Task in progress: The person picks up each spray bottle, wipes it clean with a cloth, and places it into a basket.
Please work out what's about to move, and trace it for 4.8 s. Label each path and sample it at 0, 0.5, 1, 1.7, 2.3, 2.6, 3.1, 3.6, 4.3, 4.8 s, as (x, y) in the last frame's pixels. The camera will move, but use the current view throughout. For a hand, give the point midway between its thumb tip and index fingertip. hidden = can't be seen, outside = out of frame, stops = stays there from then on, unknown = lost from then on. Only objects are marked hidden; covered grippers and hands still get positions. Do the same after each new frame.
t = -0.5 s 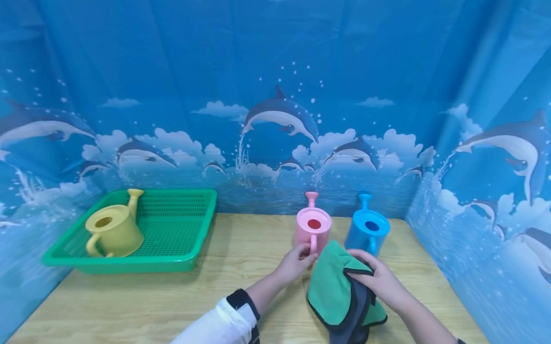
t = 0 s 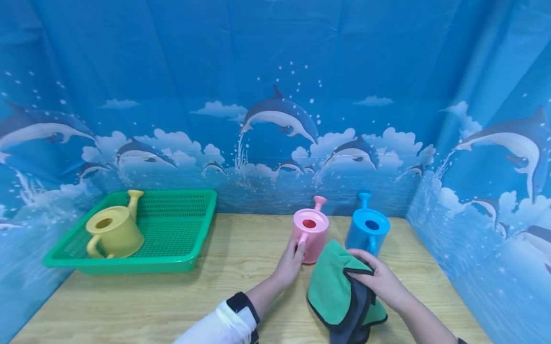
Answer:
pink watering can: (310, 235) (306, 238) (299, 239) (292, 238) (295, 249) (297, 251) (290, 249) (295, 233) (293, 233) (293, 248)
green and dark gray cloth: (341, 290) (341, 290) (342, 290) (340, 282) (343, 248) (327, 238) (322, 237) (319, 257) (320, 259) (325, 256)
left hand: (305, 243) (292, 237) (281, 236) (269, 233) (264, 240) (269, 241) (270, 241) (271, 242) (267, 235) (261, 239)
right hand: (343, 260) (344, 260) (343, 261) (344, 252) (352, 234) (327, 241) (302, 254) (298, 270) (294, 279) (321, 241)

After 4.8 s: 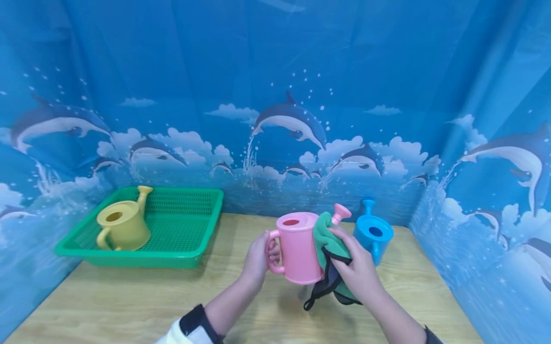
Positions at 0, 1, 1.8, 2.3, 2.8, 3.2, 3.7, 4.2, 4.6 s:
green and dark gray cloth: (331, 258) (329, 261) (321, 274) (337, 255) (325, 269) (327, 277) (343, 267) (331, 289) (335, 284)
left hand: (269, 238) (268, 240) (260, 234) (263, 238) (259, 236) (255, 236) (259, 238) stops
right hand: (327, 243) (329, 248) (323, 262) (341, 238) (329, 255) (337, 244) (352, 227) (334, 247) (342, 244)

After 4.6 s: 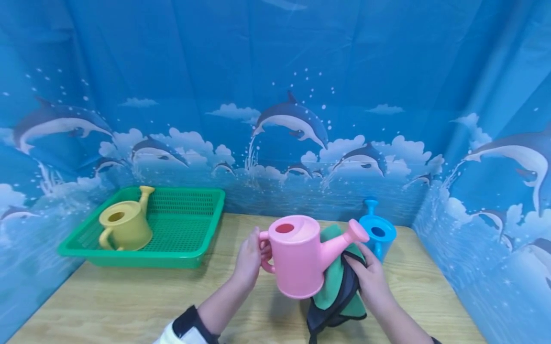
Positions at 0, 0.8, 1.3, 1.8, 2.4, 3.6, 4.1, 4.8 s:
pink watering can: (297, 256) (303, 263) (308, 280) (305, 291) (308, 294) (308, 301) (306, 305) (305, 301)
green and dark gray cloth: (337, 285) (343, 284) (348, 269) (344, 266) (331, 268) (308, 264) (314, 276) (307, 266)
left hand: (262, 237) (270, 249) (272, 266) (271, 292) (276, 304) (282, 307) (283, 302) (280, 300)
right hand: (344, 245) (351, 240) (351, 243) (352, 244) (326, 259) (304, 263) (314, 284) (305, 268)

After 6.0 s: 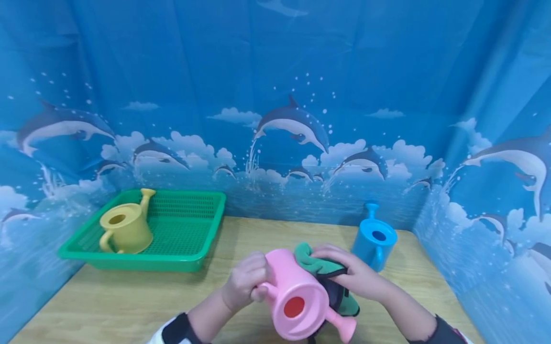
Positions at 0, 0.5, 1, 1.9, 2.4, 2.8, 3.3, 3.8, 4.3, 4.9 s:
pink watering can: (294, 293) (289, 286) (286, 281) (272, 260) (259, 243) (247, 233) (235, 221) (221, 214) (202, 207) (185, 203)
green and dark gray cloth: (327, 276) (334, 287) (335, 286) (334, 290) (335, 290) stops
left hand: (267, 287) (260, 274) (254, 269) (233, 246) (221, 235) (208, 227) (197, 222) (185, 217) (165, 211) (152, 210)
right hand: (315, 265) (325, 272) (328, 266) (340, 258) stops

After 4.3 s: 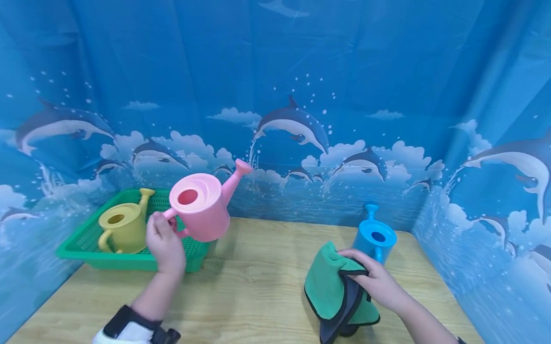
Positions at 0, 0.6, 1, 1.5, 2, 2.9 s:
pink watering can: (201, 207) (184, 203) (174, 203) (161, 206) (155, 212) (156, 219)
left hand: (164, 211) (151, 210) (145, 210) (131, 211) (126, 213) (128, 219)

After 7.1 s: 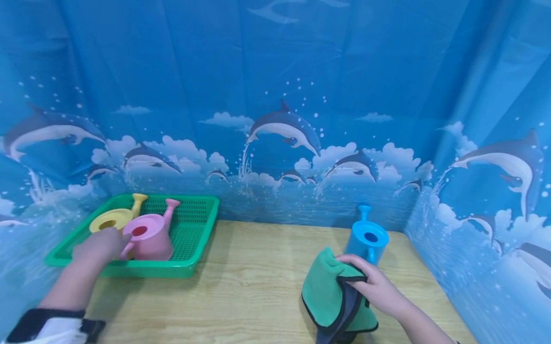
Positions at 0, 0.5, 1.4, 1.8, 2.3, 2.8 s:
green and dark gray cloth: (335, 295) (337, 296) (342, 297) (340, 303) (341, 309) (337, 312)
right hand: (337, 268) (339, 269) (341, 268) (338, 275) (340, 286) (332, 296)

